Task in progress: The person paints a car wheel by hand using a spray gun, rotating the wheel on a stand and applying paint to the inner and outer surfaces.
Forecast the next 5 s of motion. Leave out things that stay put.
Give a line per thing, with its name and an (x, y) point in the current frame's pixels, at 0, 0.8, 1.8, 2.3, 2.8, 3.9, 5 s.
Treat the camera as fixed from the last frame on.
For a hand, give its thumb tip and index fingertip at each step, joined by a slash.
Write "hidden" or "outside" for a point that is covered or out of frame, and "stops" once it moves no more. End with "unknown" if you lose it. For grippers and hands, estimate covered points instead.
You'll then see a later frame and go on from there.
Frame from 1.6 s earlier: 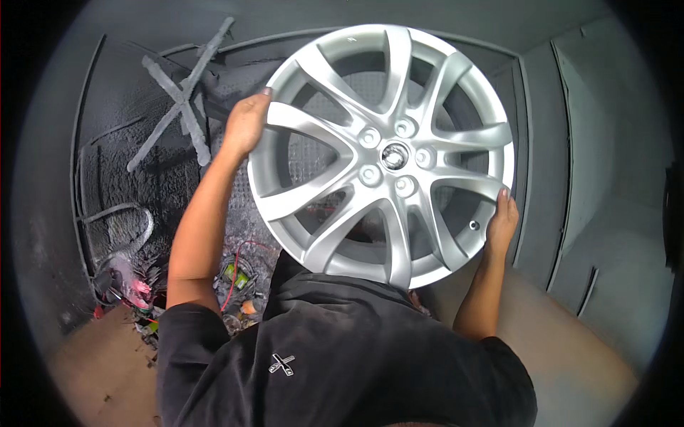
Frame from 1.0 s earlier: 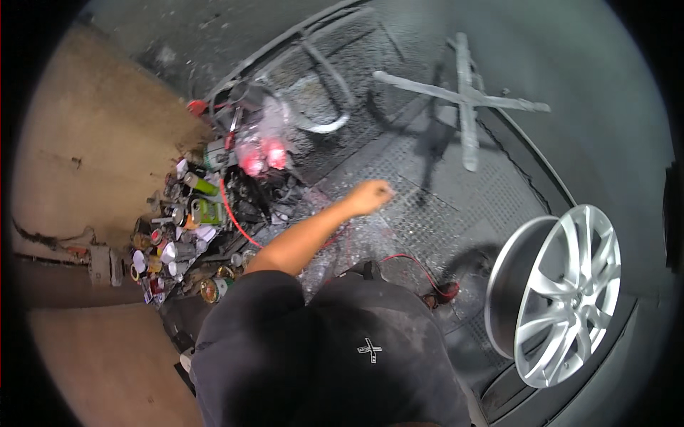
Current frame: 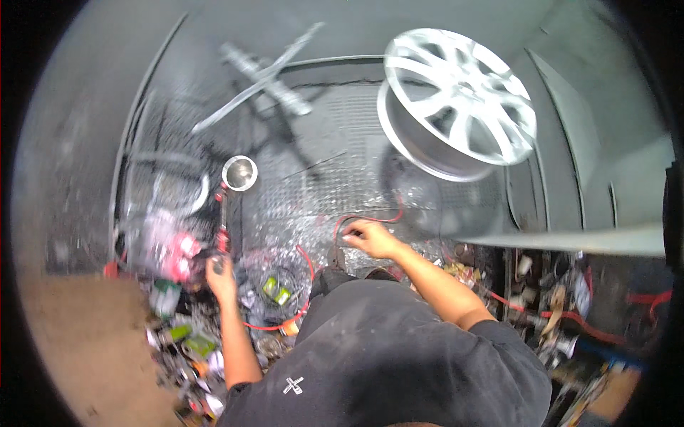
silver alloy car wheel: (457, 102) (457, 102) (458, 103) (445, 117) (441, 116) (467, 113) (468, 114)
metal spray gun with cup: (230, 195) (571, 225) (566, 22) (560, 56) (565, 93) (591, 96) (576, 89)
red air hose: (301, 310) (394, 243) hidden hidden hidden hidden hidden
left hand: (228, 258)/(223, 258) (488, 272)/(485, 250) (411, 102)/(397, 69) (450, 51)/(433, 30) (531, 152)/(530, 125) (409, 104)/(408, 59) (436, 147)/(442, 96)
right hand: (348, 240)/(348, 232) (533, 213)/(536, 206) (485, 145)/(479, 122) (536, 118)/(538, 112) (533, 168)/(535, 165) (518, 184)/(516, 167) (522, 171)/(517, 156)

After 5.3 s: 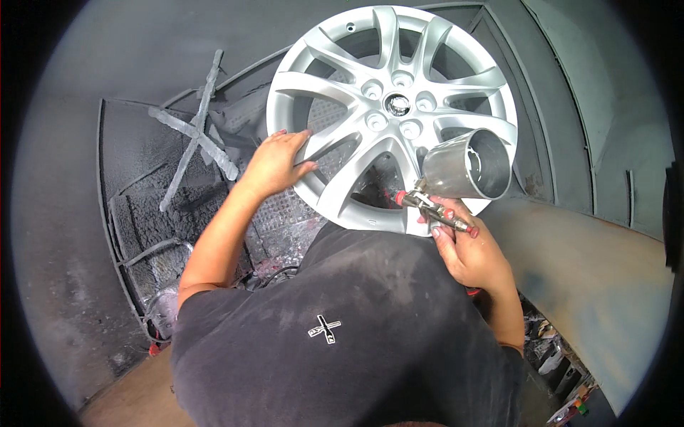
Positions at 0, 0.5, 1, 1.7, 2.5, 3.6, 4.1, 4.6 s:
metal spray gun with cup: (444, 199) (453, 186) (414, 204) (441, 188) (367, 179) (534, 176) (535, 221) (464, 224)
left hand: (316, 166)/(309, 130) (319, 174)/(318, 144) (316, 180)/(319, 158) (372, 142)/(349, 151) (309, 162)/(287, 120) (482, 81)/(473, 39) (500, 199)/(519, 158) (389, 209)/(424, 195)
right hand: (438, 231)/(431, 200) (443, 222)/(437, 190) (414, 241)/(401, 213) (433, 225)/(426, 198) (373, 214)/(353, 184) (509, 197)/(514, 182) (511, 238)/(512, 227) (445, 249)/(443, 232)

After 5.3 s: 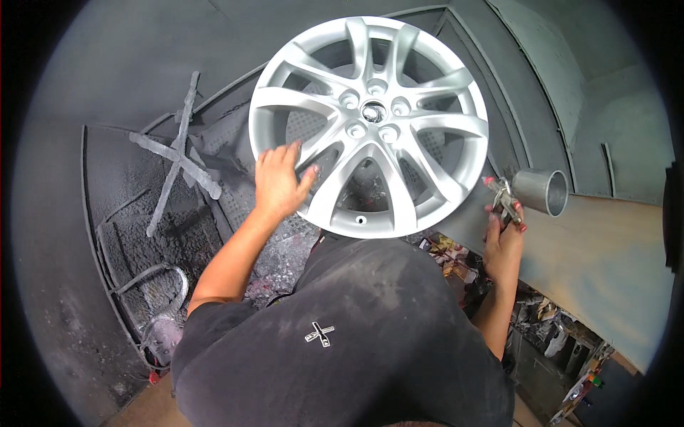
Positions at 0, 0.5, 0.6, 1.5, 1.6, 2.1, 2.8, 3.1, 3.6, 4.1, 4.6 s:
silver alloy car wheel: (370, 124) (367, 120) (369, 121) (369, 127) (369, 128) (370, 131) (363, 131) (365, 120) (349, 118) stops
metal spray gun with cup: (515, 197) (440, 208) (423, 209) (416, 157) (418, 159) (393, 157) (480, 241) (477, 250) (429, 272) (342, 270) (309, 217)
red air hose: hidden hidden hidden hidden hidden hidden hidden hidden (403, 310) (413, 288) (392, 236)
left hand: (314, 169)/(297, 143) (349, 237)/(360, 202) (353, 233)/(359, 191) (330, 146)/(339, 130) (317, 144)/(323, 136) (289, 127)/(261, 98) (472, 111)/(468, 71) (405, 265)/(404, 247) (392, 298)/(394, 291) (362, 276)/(341, 256) (314, 211)/(305, 202)
right hand: (495, 219)/(500, 201) (435, 239)/(429, 217) (422, 238)/(412, 216) (412, 188)/(404, 171) (411, 192)/(402, 179) (390, 193)/(379, 170) (453, 258)/(459, 244) (453, 267)/(450, 260) (416, 291)/(418, 275) (360, 296)/(356, 290) (322, 231)/(315, 223)

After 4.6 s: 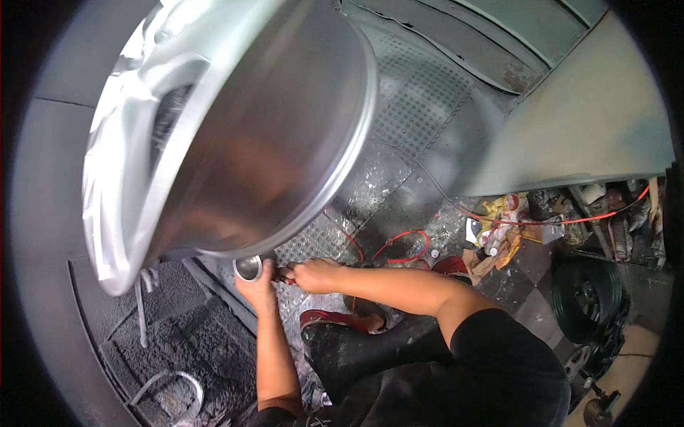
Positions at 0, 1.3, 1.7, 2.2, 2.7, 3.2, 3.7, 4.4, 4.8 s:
silver alloy car wheel: (230, 133) (133, 181) (277, 191) (309, 194) (291, 196) (281, 195) (285, 193) (212, 198) (275, 191)
metal spray gun with cup: (267, 271) (290, 166) (278, 166) (283, 171) (287, 176) (286, 174) (291, 173) (294, 176) (295, 169)
red air hose: (406, 240) (350, 237) (346, 232) (349, 233) (348, 232) (346, 230) (347, 227) (349, 230) (353, 230)
left hand: (267, 261)/(252, 254) (167, 235)/(158, 235) (282, 327)/(231, 297) (311, 334)/(264, 296) (310, 327)/(244, 285) (293, 328)/(246, 287) (305, 334)/(253, 297) (226, 296)/(185, 263) (296, 344)/(242, 308)
right hand: (297, 282)/(286, 275) (293, 186)/(279, 182) (283, 188)/(270, 182) (286, 192)/(274, 183) (290, 189)/(282, 175) (288, 188)/(282, 173) (293, 185)/(287, 176) (296, 189)/(290, 176) (297, 184)/(291, 170)

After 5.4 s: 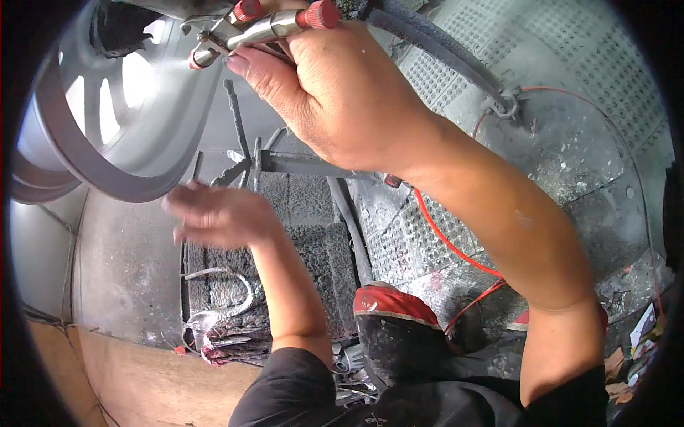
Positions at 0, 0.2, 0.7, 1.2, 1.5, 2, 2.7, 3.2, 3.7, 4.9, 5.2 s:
silver alloy car wheel: (114, 104) (118, 104) (105, 116) (118, 115) (119, 118) (118, 109) (107, 109) (112, 107) stops
metal spray gun with cup: (244, 32) (239, 54) (236, 78) (248, 79) (247, 76) (257, 69) (248, 59) (256, 47) (256, 46) (262, 28) (254, 47)
red air hose: (446, 242) (450, 244) (459, 250) (451, 239) (455, 235) (462, 228) (462, 234) (445, 226) (444, 230) (441, 226) (449, 231)
left hand: (174, 250)/(159, 193) (173, 276)/(155, 199) (192, 217)/(180, 178) (170, 230)/(163, 172) (184, 295)/(145, 227) (180, 291)/(150, 222) (178, 223)/(169, 178) (171, 238)/(160, 178) (168, 231)/(164, 178) (181, 277)/(152, 202) (177, 275)/(143, 221)
right hand: (241, 64)/(259, 56) (238, 85)/(247, 73) (253, 115)/(268, 107) (260, 112)/(270, 101) (264, 103)/(270, 83) (277, 101)/(289, 99) (262, 96)/(272, 91) (257, 76)/(261, 60) (258, 77)/(261, 56) (257, 68)/(258, 38) (255, 76)/(255, 54)

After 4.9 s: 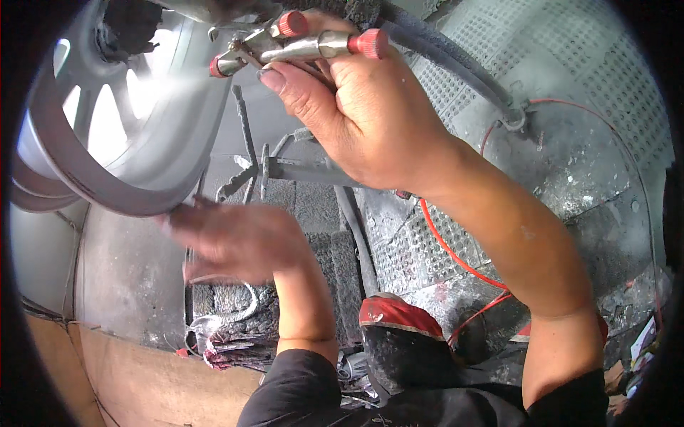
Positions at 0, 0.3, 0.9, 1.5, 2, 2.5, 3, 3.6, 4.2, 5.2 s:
silver alloy car wheel: (120, 110) (117, 115) (114, 122) (114, 119) (179, 55) (157, 26) (161, 26) (164, 23) (107, 67) outside
metal spray gun with cup: (273, 45) (265, 65) (266, 75) (283, 47) outside hidden hidden hidden hidden hidden
red air hose: (451, 254) (458, 259) (464, 260) (440, 265) (469, 279) (452, 382) outside outside hidden hidden
left hand: (190, 289)/(161, 214) (187, 288)/(152, 233) (186, 245)/(172, 199) (197, 267)/(170, 209) (211, 193)/(200, 179) (203, 221)/(186, 169) (211, 216)/(195, 170) (202, 206)/(193, 162) (231, 274)/(197, 191) (331, 217)/(283, 174)
right hand: (268, 88)/(269, 55) (266, 97)/(265, 72) (277, 110)/(284, 104) (282, 89)/(285, 81) outside unknown

